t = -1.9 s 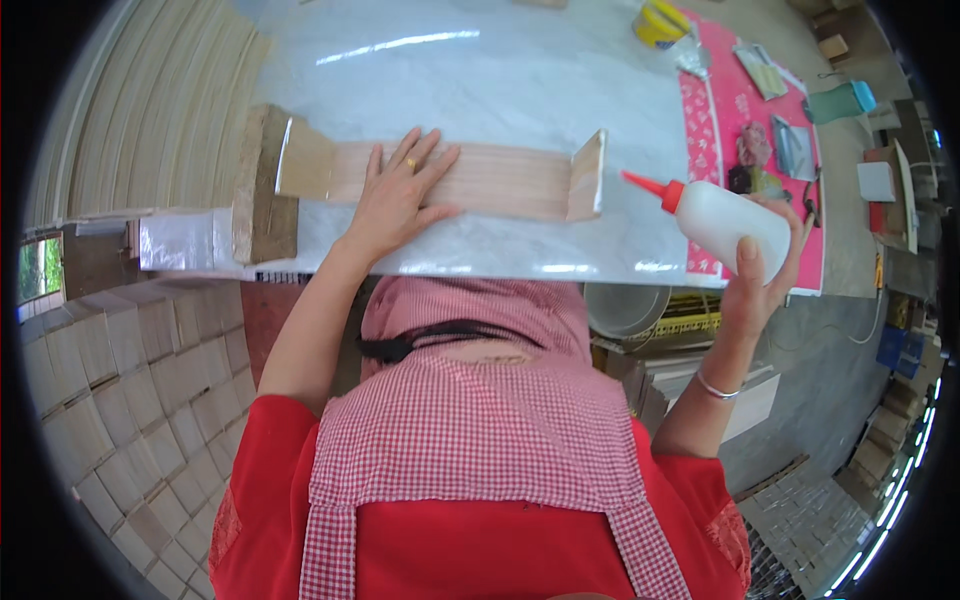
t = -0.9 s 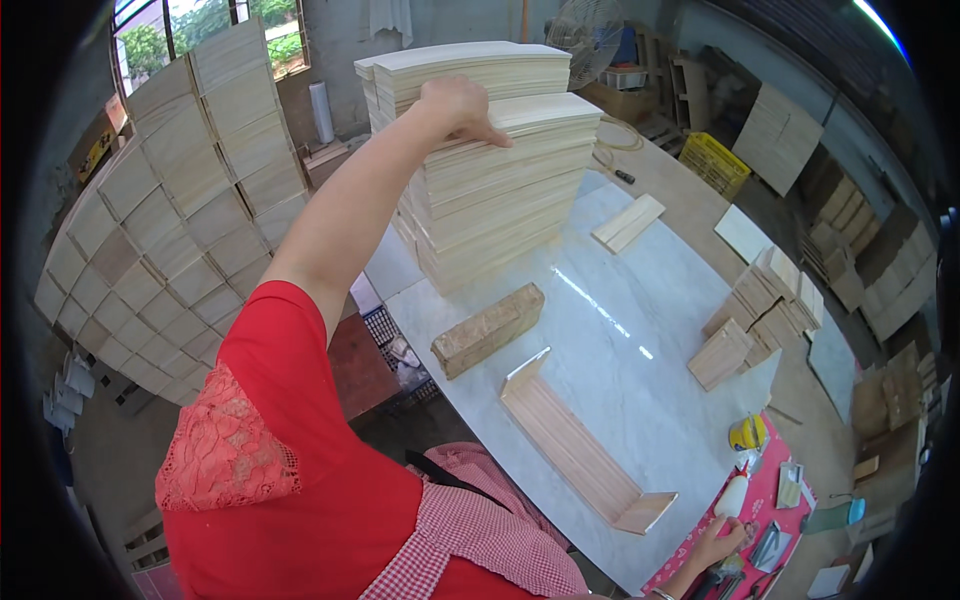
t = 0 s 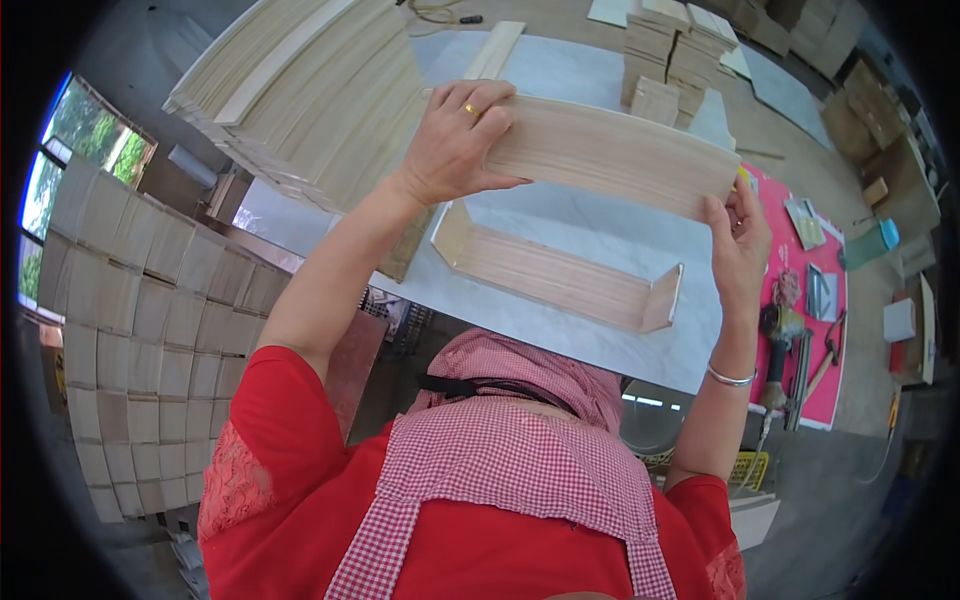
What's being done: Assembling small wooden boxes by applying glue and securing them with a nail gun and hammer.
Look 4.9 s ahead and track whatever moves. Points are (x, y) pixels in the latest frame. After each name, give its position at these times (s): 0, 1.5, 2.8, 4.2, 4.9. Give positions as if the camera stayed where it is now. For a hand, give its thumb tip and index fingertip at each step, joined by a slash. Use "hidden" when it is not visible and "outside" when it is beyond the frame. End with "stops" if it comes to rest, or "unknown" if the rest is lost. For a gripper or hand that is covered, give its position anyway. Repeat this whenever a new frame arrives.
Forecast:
U-shaped wooden box frame: (552, 276) (552, 276) (633, 300) hidden hidden
long pale wooden plank: (600, 153) (592, 261) (485, 254) (530, 248) (537, 249)
left hand: (523, 174)/(507, 117) (667, 381)/(720, 342) (590, 325)/(618, 250) (606, 313)/(636, 246) (604, 313)/(632, 245)
right hand: (715, 201)/(729, 176) (679, 362)/(692, 351) (621, 331)/(650, 270) (604, 326)/(629, 263) (599, 329)/(637, 270)

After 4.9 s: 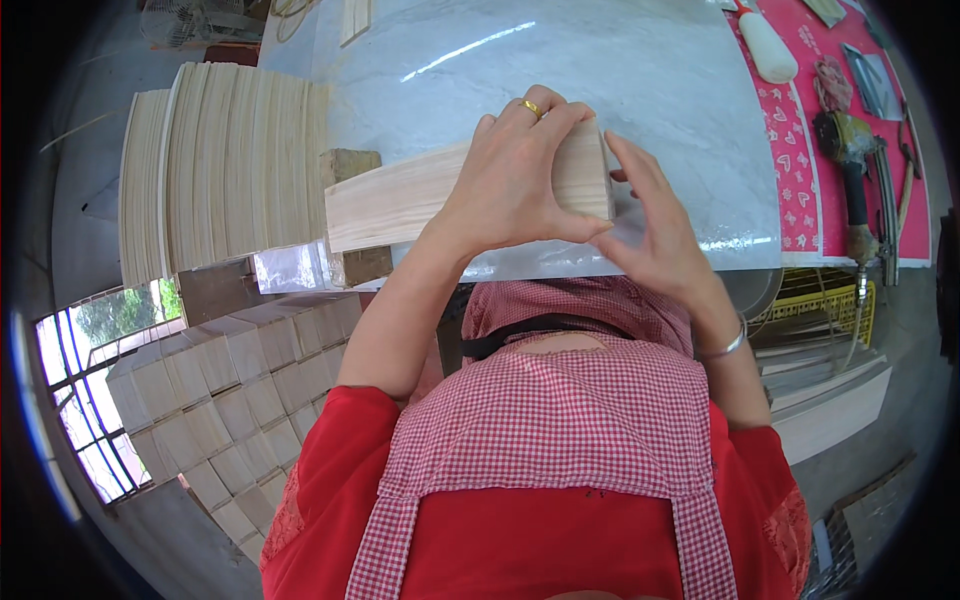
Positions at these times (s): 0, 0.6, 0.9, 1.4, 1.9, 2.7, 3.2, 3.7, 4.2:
U-shaped wooden box frame: hidden hidden (477, 224) (439, 223) (435, 223) (437, 224) (443, 227) (441, 227) (529, 201)
long pale wooden plank: (465, 190) (464, 191) (460, 187) (455, 172) (458, 170) (459, 172) (460, 172) (462, 173) (479, 167)
yellow and black pneumatic nail gun: (855, 162) (855, 162) (851, 152) (863, 129) (754, 190) (742, 171) (703, 73) (701, 57) (822, 136)
left hand: (589, 221)/(583, 117) (593, 215)/(584, 113) (602, 208)/(590, 110) (610, 202)/(596, 104) (611, 199)/(597, 106) (616, 199)/(591, 114) (617, 209)/(591, 120) (617, 206)/(587, 114) (523, 245)/(499, 202)
right hand: (598, 237)/(611, 142) (771, 219)/(779, 207) (848, 199)/(873, 186) (863, 185)/(877, 184) (762, 255)/(765, 183) (754, 217)/(755, 147) (714, 138)/(724, 78) (717, 120)/(722, 63) (821, 197)/(825, 130)

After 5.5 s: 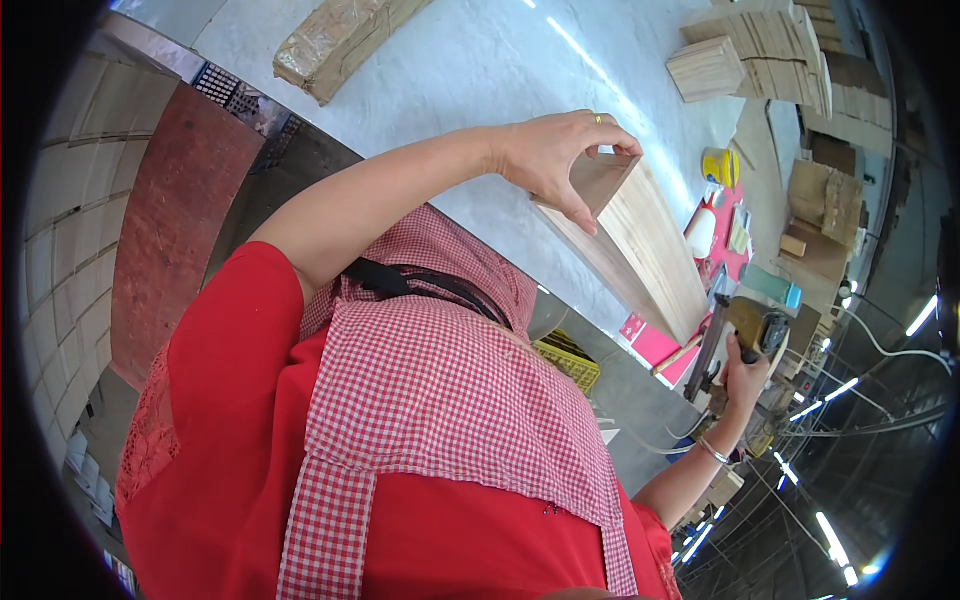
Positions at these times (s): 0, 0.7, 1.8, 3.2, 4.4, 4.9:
U-shaped wooden box frame: (600, 258) (558, 247) (561, 248) (558, 252) (573, 268) (571, 263)
long pale wooden plank: (655, 258) (616, 241) (621, 253) (623, 253) (609, 257) (613, 254)
yellow and black pneumatic nail gun: (746, 333) (721, 256) (706, 240) (726, 195) (692, 255) (744, 282)
left hand: (582, 233)/(638, 154) (525, 215)/(592, 133) (582, 150)/(583, 157) (529, 229)/(594, 138) (545, 190)/(569, 129) (539, 224)/(577, 146)
right hand: (730, 335)/(732, 348) (701, 299)/(731, 261) (675, 293)/(699, 253) (695, 235)/(719, 199) (662, 312)/(690, 257) (714, 311)/(733, 297)

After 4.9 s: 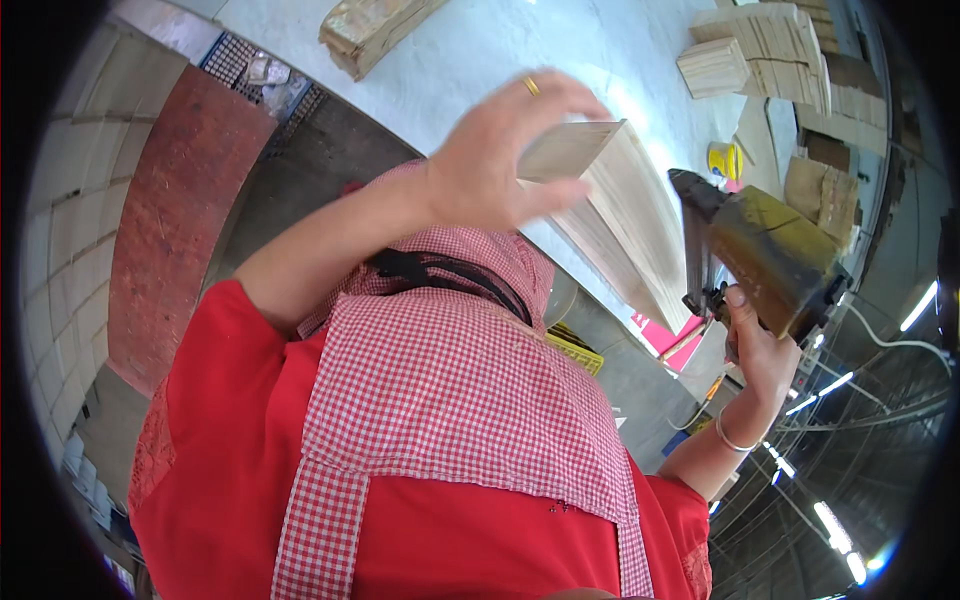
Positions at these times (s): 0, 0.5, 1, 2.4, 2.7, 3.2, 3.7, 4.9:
yellow and black pneumatic nail gun: (758, 262) (730, 403) (679, 399) (671, 324) stops
strip of metal nails: hidden hidden hidden (707, 281) (710, 279) (707, 282) (715, 291) (727, 291)
left hand: (577, 203)/(615, 130) (653, 432)/(686, 390) (569, 388)/(569, 353) (601, 355)/(583, 336) stops
right hand: (732, 289)/(747, 276) (714, 410)/(688, 415) (690, 407)/(671, 396) (704, 287)/(702, 289) (708, 286)/(705, 286) (707, 289)/(704, 292) (715, 290)/(709, 296) (724, 300)/(718, 301)

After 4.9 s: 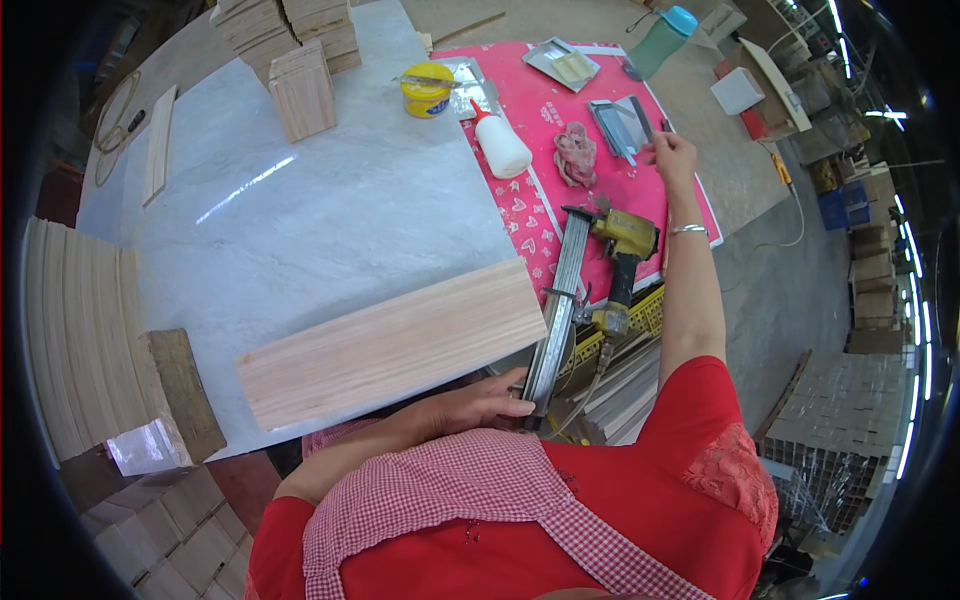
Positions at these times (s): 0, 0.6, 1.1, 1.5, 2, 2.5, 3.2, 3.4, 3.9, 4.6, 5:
long pale wooden plank: (398, 342) (398, 342) (398, 342) (398, 342) (398, 342) (398, 342) (398, 342) (398, 342) (398, 342) (383, 324) (386, 331)
yellow and black pneumatic nail gun: (606, 262) (584, 285) (600, 262) (607, 258) (608, 254) (606, 261) (650, 309) (695, 305) (624, 281) (377, 282) (304, 297)
strip of metal nails: (643, 122) (585, 239) (573, 243) (570, 238) (566, 239) hidden hidden hidden hidden hidden hidden
left hand: (528, 407)/(542, 379) (537, 413)/(548, 382) (539, 416)/(545, 383) (542, 419)/(546, 385) (547, 428)/(546, 381) (534, 427)/(529, 390) (547, 408)/(535, 383) (542, 427)/(539, 401) (288, 441)/(232, 387) (307, 413)/(257, 326) (305, 415)/(261, 334)
right hand: (652, 133)/(651, 140) (586, 226)/(595, 214) (573, 232)/(581, 220) (569, 236)/(577, 225) (568, 239)/(574, 228) (620, 255)/(638, 251) (628, 336)/(642, 327) (664, 346)/(685, 335) (613, 328)/(629, 308) (420, 332)/(375, 267) (352, 354)/(301, 288)

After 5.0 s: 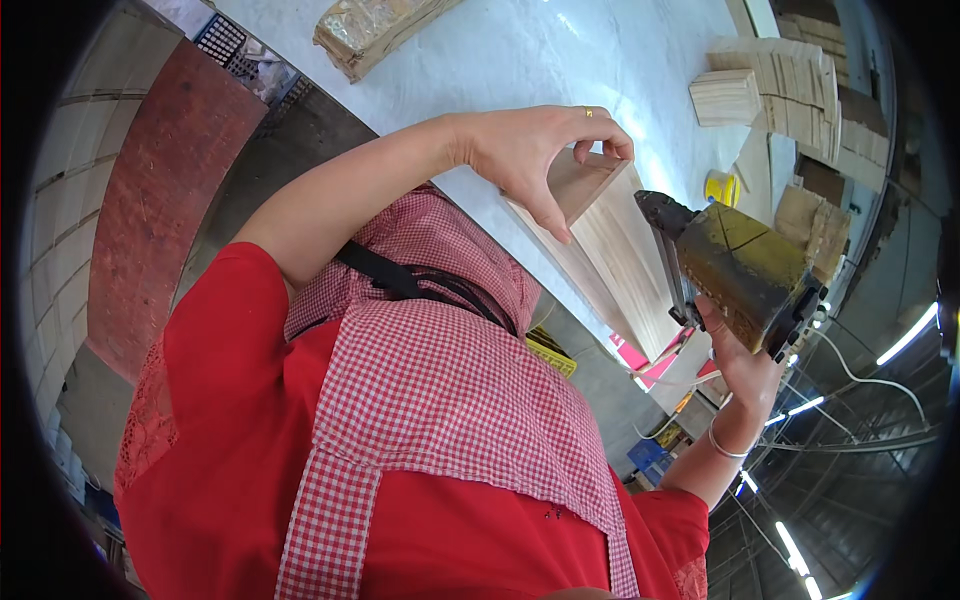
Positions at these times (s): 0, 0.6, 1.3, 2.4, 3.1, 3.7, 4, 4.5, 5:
yellow and black pneumatic nail gun: (730, 273) (723, 265) (723, 262) (738, 246) (743, 231) (721, 278) (703, 284) (699, 280) (731, 295)
left hand: (555, 234)/(628, 161) (595, 186)/(617, 167) (617, 166)/(607, 173) (552, 234)/(624, 161) (549, 233)/(621, 163) (568, 214)/(600, 149) (559, 192)/(597, 145) (560, 192)/(593, 141) (557, 185)/(585, 135)
right hand: (700, 312)/(736, 271) (694, 307)/(728, 264) (694, 305)/(724, 264) (696, 290)/(724, 256) (704, 271)/(726, 244) (686, 315)/(714, 280) (668, 331)/(702, 281) (667, 328)/(698, 284) (702, 328)/(734, 305)

